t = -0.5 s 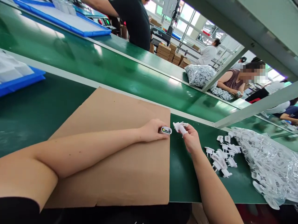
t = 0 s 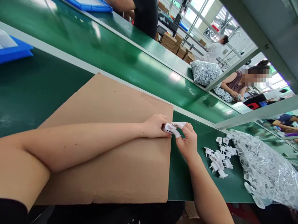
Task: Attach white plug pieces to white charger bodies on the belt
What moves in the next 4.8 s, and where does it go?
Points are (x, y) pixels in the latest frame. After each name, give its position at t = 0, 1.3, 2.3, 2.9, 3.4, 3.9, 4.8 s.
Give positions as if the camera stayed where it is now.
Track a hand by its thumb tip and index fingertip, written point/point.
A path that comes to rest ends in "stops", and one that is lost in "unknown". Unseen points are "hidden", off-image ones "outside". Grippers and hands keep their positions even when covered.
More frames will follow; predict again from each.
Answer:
white charger body: (168, 129) (168, 90) (217, 88) (217, 88) hidden hidden hidden
white two-pin plug piece: (171, 128) (169, 86) (216, 78) (216, 78) hidden hidden hidden
left hand: (171, 136)/(167, 132) (160, 91)/(153, 88) (173, 130)/(175, 129) (173, 133)/(168, 134) (170, 134)/(169, 132) (168, 133)/(169, 130) (170, 129)/(166, 125)
right hand: (176, 129)/(172, 124) (167, 128)/(169, 121) (172, 129)/(178, 117) (171, 132)/(169, 119) (169, 131)/(165, 121) (173, 129)/(169, 122) (168, 128)/(168, 122)

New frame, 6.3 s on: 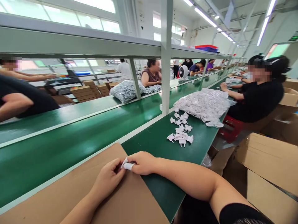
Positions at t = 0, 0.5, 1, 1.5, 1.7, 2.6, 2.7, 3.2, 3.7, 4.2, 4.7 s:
white charger body: hidden (128, 123) (128, 123) (128, 123) (128, 123) (128, 123) (128, 123) (128, 123) (124, 124) (128, 150) (111, 169)
white two-pin plug piece: hidden hidden hidden hidden hidden (86, 164) (100, 157) (142, 144) (150, 141) (132, 143) (85, 183)
left hand: (125, 165)/(122, 170) (125, 166)/(122, 172) (124, 164)/(122, 171) (128, 162)/(131, 162) (127, 163)/(131, 162) (126, 162)/(130, 162) (126, 162)/(130, 162) (127, 150)/(126, 148) (130, 125)/(123, 125) (132, 151)/(132, 147) (135, 161)/(132, 160)
right hand: (124, 168)/(123, 168) (125, 167)/(125, 169) (128, 168)/(126, 169) (139, 144)/(131, 141) (150, 141)/(143, 134) (132, 142)/(135, 131) (135, 141)/(136, 132) (147, 143)/(144, 139) (148, 144)/(145, 142) (140, 137)/(139, 135) (138, 154)/(128, 155)

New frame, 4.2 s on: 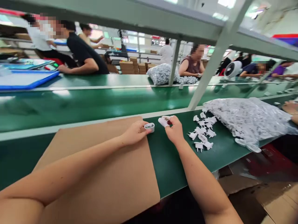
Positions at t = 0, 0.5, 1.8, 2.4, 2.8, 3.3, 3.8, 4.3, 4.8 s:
white charger body: (149, 127) (134, 135) (137, 118) (115, 103) (100, 104) stops
white two-pin plug piece: (164, 121) (119, 134) (132, 111) (112, 99) (96, 99) stops
left hand: (150, 129)/(151, 127) (150, 139)/(148, 137) (143, 120)/(141, 117) (133, 114)/(124, 105) (142, 127)/(133, 117) (141, 128)/(142, 117) (143, 135)/(150, 131) (142, 130)/(147, 129) (141, 130)/(144, 131)
right hand: (161, 121)/(160, 119) (154, 135)/(146, 131) (154, 125)/(153, 121) (154, 127)/(152, 124) (155, 129)/(152, 125) (151, 131)/(148, 130) (139, 140)/(151, 143) (145, 140)/(151, 143) (146, 140)/(150, 142)

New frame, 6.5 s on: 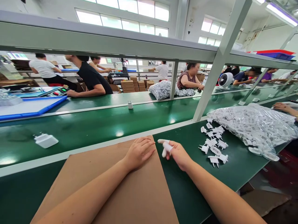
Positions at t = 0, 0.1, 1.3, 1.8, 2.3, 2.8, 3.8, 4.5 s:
left hand: (153, 149)/(156, 145) (153, 149)/(155, 144) (154, 152)/(157, 145) (155, 152)/(157, 153) (154, 152)/(154, 155) (152, 152)/(153, 157) (151, 148)/(153, 151) (159, 156)/(162, 153)
right hand: (164, 144)/(159, 145) (169, 137)/(164, 139) (172, 139)/(166, 138) (159, 152)/(154, 157) (157, 157)/(152, 155) (157, 159)/(152, 157) (157, 158)/(154, 150) (156, 168)/(163, 165)

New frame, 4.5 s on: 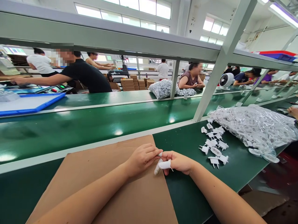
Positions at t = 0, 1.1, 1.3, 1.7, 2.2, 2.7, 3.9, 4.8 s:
left hand: (159, 156)/(162, 152) (159, 160)/(163, 155) (157, 158)/(160, 154) (158, 157)/(159, 154) (156, 154)/(152, 158) (157, 155)/(155, 157) (159, 153)/(146, 157) (151, 142)/(149, 146)
right hand: (156, 169)/(163, 165) (156, 183)/(153, 170) (158, 178)/(153, 167) (157, 178)/(151, 164) (157, 169)/(151, 157) (156, 169)/(151, 159) (199, 133)/(204, 127) (165, 137)/(165, 134)

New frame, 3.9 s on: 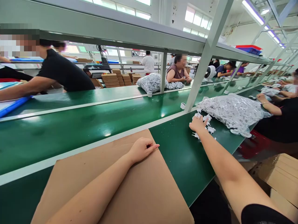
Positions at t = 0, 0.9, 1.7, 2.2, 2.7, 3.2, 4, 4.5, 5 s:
white charger body: (183, 106) (183, 106) (183, 106) (169, 112) (163, 123) (153, 142) (152, 144) (153, 145) (156, 143)
white two-pin plug piece: hidden (163, 129) (162, 138) (166, 141) (162, 138) (157, 136) (155, 140) stops
left hand: (159, 145)/(146, 150) (150, 135)/(147, 140) (157, 117)/(152, 117) (167, 113)/(160, 112) unknown
right hand: (191, 123)/(195, 117) (162, 129)/(162, 126) (163, 138)/(163, 138) (165, 140)/(169, 143) (165, 138)/(161, 136) (159, 136)/(156, 135) (160, 142)/(157, 142) (158, 142)/(157, 142) (153, 142)/(153, 137)

